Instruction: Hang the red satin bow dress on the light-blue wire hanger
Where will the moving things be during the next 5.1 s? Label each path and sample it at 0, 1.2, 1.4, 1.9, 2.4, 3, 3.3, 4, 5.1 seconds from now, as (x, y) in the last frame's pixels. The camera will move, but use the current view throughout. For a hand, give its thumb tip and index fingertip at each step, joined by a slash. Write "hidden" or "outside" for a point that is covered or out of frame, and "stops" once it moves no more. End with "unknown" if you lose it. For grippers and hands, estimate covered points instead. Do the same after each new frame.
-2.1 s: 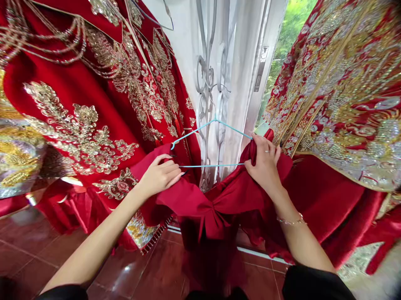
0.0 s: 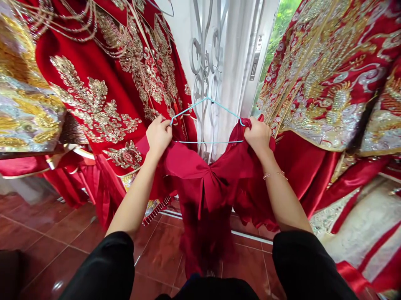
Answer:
red satin bow dress: (208, 190) (204, 199) (199, 194) (206, 201) (205, 198) (206, 198) (205, 200) (202, 207) (203, 206)

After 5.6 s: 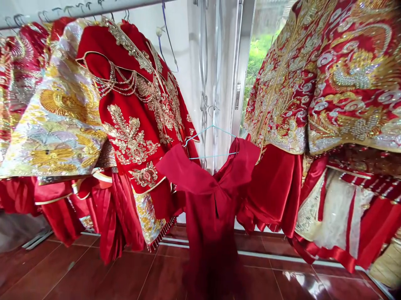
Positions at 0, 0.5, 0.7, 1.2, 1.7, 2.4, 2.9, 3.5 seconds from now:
red satin bow dress: (212, 212) (212, 212) (215, 211) (215, 208) (214, 204) (213, 199) stops

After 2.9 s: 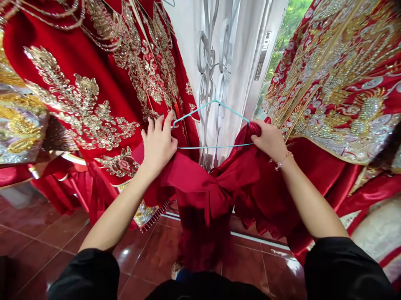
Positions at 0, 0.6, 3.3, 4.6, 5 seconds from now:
red satin bow dress: (207, 200) (207, 197) (218, 230) (203, 240) (201, 242)
left hand: (171, 137)/(172, 112) (169, 140)/(176, 123) (179, 232)/(179, 233) (147, 231)/(150, 232) (157, 232)/(156, 231)
right hand: (255, 136)/(250, 122) (257, 138)/(249, 121) (247, 193)/(251, 189) (243, 201)/(250, 187) (238, 204)/(242, 188)

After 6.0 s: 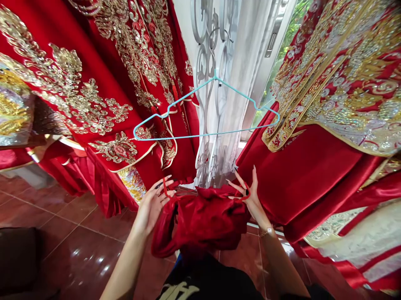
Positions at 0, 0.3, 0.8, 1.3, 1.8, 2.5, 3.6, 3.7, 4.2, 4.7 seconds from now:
red satin bow dress: (204, 220) (207, 220) (203, 224) (208, 216) (207, 217) (202, 193) (202, 201) (201, 200) (202, 201) (198, 205)
left hand: (162, 187)/(167, 180) (160, 192)/(165, 187) (161, 213)/(164, 199) (159, 193)/(161, 187) (168, 184)/(166, 173) (128, 124)/(119, 111) (164, 132)/(160, 109) (155, 144)/(142, 122) (165, 193)/(160, 196) (160, 191)/(156, 196)
right hand: (240, 190)/(255, 169) (246, 189)/(258, 168) (237, 190)/(251, 177) (254, 178)/(274, 159) (252, 178)/(272, 159) unknown

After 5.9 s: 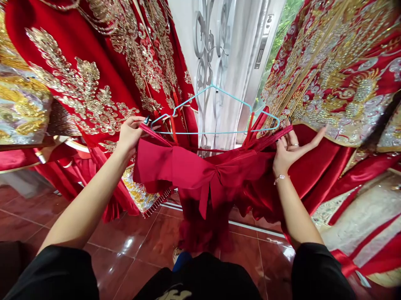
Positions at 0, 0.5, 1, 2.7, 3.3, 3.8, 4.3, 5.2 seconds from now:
red satin bow dress: (208, 185) (213, 183) (211, 183) (189, 187) (202, 183) (207, 183) (213, 184) (205, 182)
left hand: (154, 119)/(146, 120) (168, 111)/(160, 109) (175, 110)/(174, 101) (163, 101)/(149, 106) (180, 111)/(189, 109) (178, 111)/(188, 106) (183, 109)/(191, 106) (174, 126)/(182, 98)

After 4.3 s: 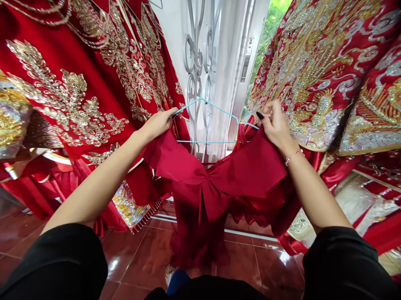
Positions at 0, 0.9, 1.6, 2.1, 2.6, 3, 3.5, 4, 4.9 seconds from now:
red satin bow dress: (204, 192) (198, 191) (198, 193) (197, 194) (196, 183) (197, 182) (200, 189) (207, 199) (209, 216)
light-blue wire hanger: (204, 122) (202, 124) (203, 122) (201, 122) (201, 124) (201, 123) (211, 121) (223, 119) (214, 121)
left hand: (173, 119)/(181, 116) (165, 135)/(172, 109) (158, 129)/(159, 117) (155, 126)/(157, 116) (146, 115)/(157, 112) (148, 120)/(150, 122) unknown
right hand: (259, 112)/(257, 110) (227, 137)/(228, 113) (237, 136)/(234, 122) (242, 128)/(241, 125) (249, 127)/(253, 126) (252, 135)/(254, 132) (261, 142)/(261, 138) (262, 147)/(263, 144) (237, 178)/(242, 178)

